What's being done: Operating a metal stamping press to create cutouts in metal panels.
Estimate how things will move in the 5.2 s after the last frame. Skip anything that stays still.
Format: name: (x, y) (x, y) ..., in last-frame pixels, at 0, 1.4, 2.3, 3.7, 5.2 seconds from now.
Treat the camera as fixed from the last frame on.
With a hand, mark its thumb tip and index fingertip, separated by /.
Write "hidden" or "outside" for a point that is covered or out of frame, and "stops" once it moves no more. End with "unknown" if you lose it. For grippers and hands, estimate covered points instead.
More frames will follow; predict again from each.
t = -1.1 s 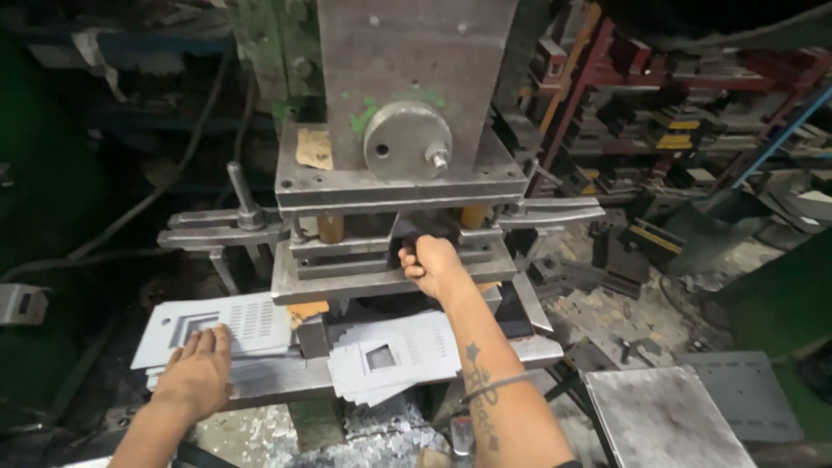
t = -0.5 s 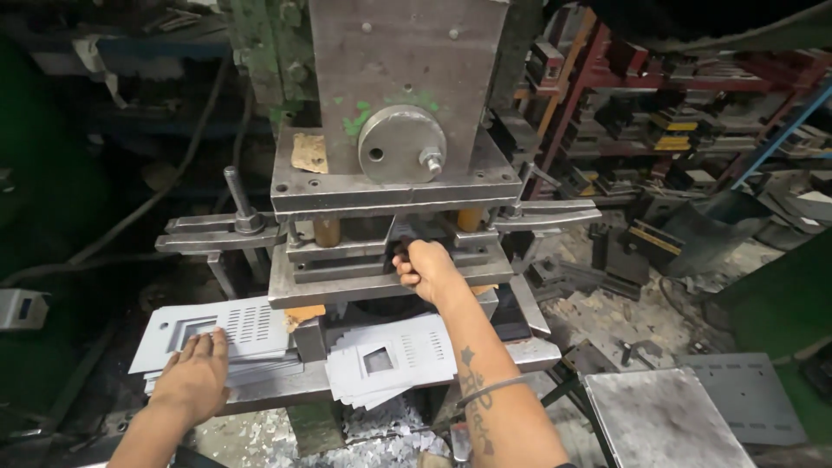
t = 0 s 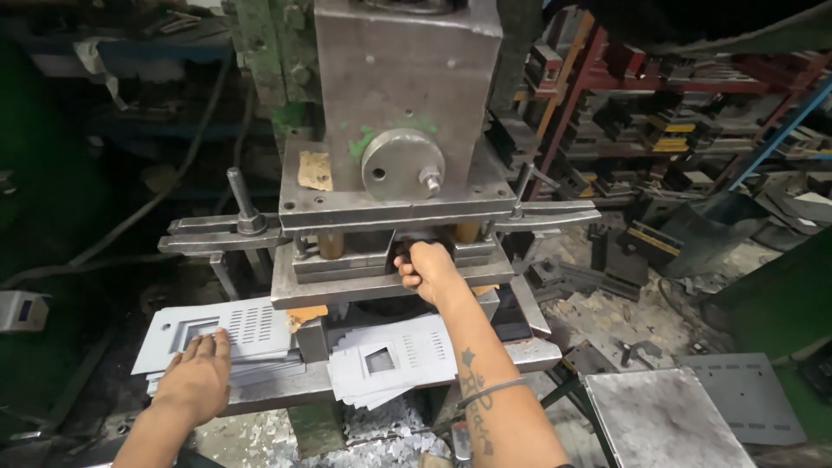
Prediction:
slotted metal panel: (416, 244) (407, 354) (407, 354) (407, 354) hidden
slotted metal panel: (212, 334) (326, 375) (419, 237) (414, 239) (399, 351)
slotted metal panel: hidden (212, 335) (212, 335) (212, 335) (141, 371)
left hand: (226, 385)/(218, 331) (314, 434)/(310, 388) (255, 401)/(224, 332) (224, 378)/(218, 332) (72, 417)/(88, 414)
right hand: (408, 249)/(402, 254) (349, 404)/(343, 384) (409, 245)/(399, 251) (407, 248)/(404, 255) (394, 428)/(385, 449)

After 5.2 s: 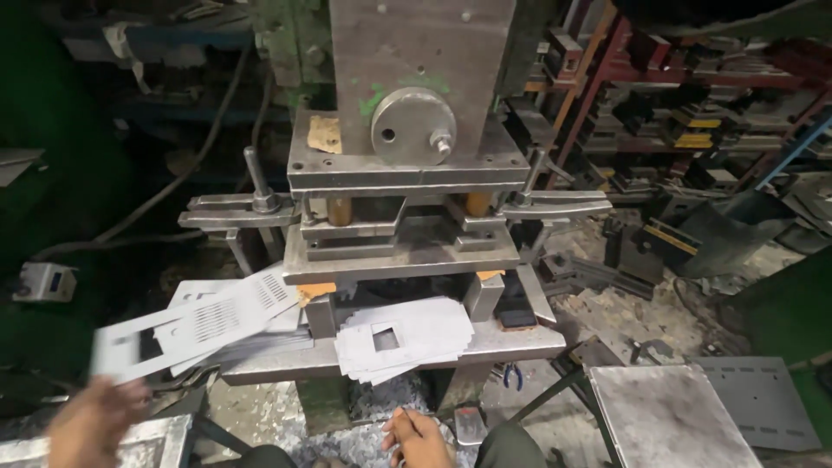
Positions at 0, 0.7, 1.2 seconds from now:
slotted metal panel: (159, 341) (415, 267) (429, 219)
left hand: (94, 380)/(109, 379) (336, 287)/(357, 291) (265, 319)/(253, 311)
right hand: (397, 409)/(388, 429) (421, 298)/(407, 302) (416, 235)/(409, 234)

